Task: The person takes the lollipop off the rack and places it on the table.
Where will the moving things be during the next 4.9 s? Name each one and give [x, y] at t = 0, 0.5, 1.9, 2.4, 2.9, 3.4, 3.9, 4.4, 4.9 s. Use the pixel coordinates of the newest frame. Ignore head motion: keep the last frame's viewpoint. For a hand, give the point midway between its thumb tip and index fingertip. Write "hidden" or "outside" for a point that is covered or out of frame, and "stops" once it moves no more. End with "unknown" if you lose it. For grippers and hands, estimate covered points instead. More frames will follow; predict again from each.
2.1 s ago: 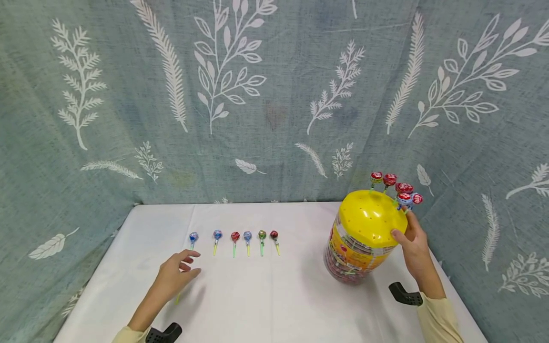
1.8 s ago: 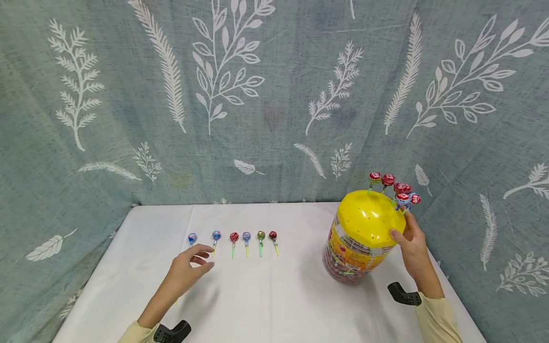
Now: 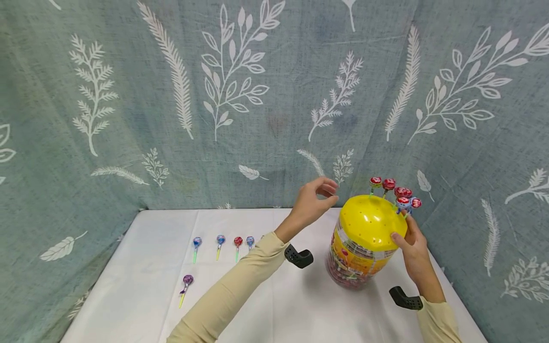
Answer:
green-wrapped lollipop: [376, 183] [376, 183] [371, 174] [354, 182] [334, 196] [314, 207] [286, 215] [258, 225] [233, 238]
left hand: [327, 192] [353, 187] [360, 174] [343, 183] [323, 197] [303, 206] [276, 216] [249, 226] [223, 238]

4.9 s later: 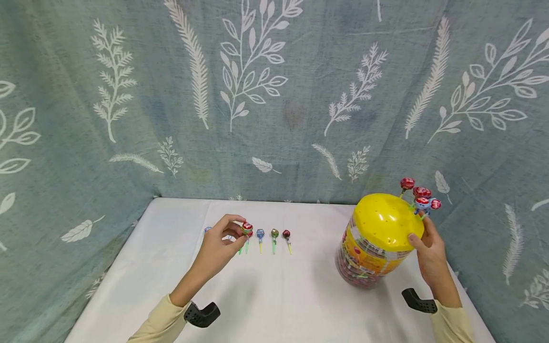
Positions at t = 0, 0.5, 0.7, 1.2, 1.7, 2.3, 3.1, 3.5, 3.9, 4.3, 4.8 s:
green-wrapped lollipop: [247, 230] [229, 241] [227, 247] [223, 256] [224, 264] [222, 267] stops
left hand: [237, 230] [220, 241] [218, 246] [213, 255] [212, 264] [214, 257] [288, 226] [322, 219] [358, 211] [394, 202] [410, 203]

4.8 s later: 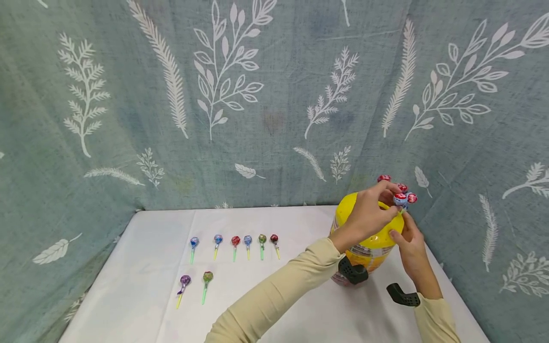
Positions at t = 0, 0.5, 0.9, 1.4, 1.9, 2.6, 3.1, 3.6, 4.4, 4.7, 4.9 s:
blue-wrapped lollipop: [400, 200] [398, 192] [369, 194] [330, 204] [295, 216] [269, 230] [254, 242] [237, 256] [231, 274] stops
left hand: [387, 199] [386, 192] [359, 194] [319, 205] [287, 216] [262, 230] [247, 241] [230, 257] [224, 274] stops

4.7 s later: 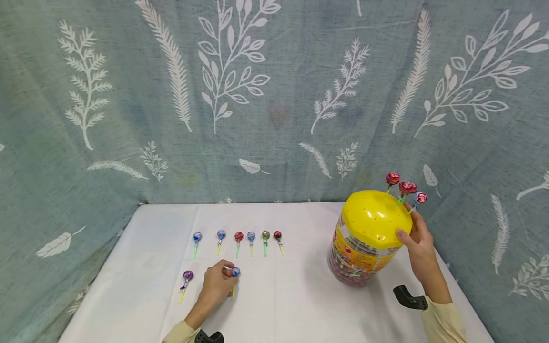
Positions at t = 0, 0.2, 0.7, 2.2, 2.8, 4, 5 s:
dark red lollipop with yellow stick: [392, 179] [392, 179] [392, 179] [392, 179] [395, 179] [372, 186] [305, 211]
left hand: [226, 272] [226, 271] [250, 241] [373, 178] [384, 179] [361, 187] [297, 212]

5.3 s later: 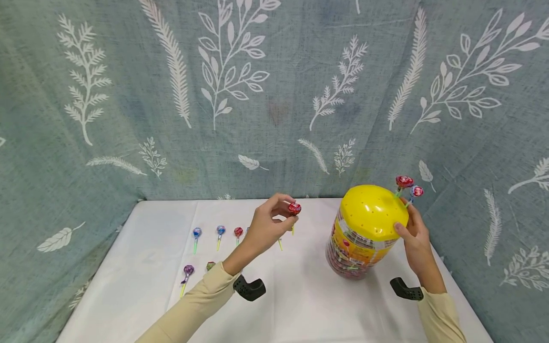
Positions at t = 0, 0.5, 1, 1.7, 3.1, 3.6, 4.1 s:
dark red lollipop with yellow stick: [294, 210] [271, 229] [255, 246] [253, 261] [252, 267] stops
left hand: [286, 210] [263, 229] [248, 246] [244, 261] [253, 243] [277, 212] [313, 196]

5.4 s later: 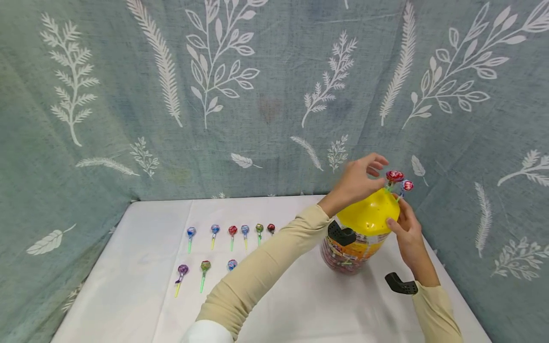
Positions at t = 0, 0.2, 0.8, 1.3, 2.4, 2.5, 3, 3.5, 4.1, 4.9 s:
red lollipop with green stick: [392, 177] [394, 176] [392, 167] [377, 183] [317, 217] [313, 220] [292, 233] [273, 245] [261, 255] [260, 259]
left hand: [377, 173] [387, 180] [386, 168] [371, 183] [310, 217] [307, 220] [287, 234] [268, 245] [256, 254] [255, 255]

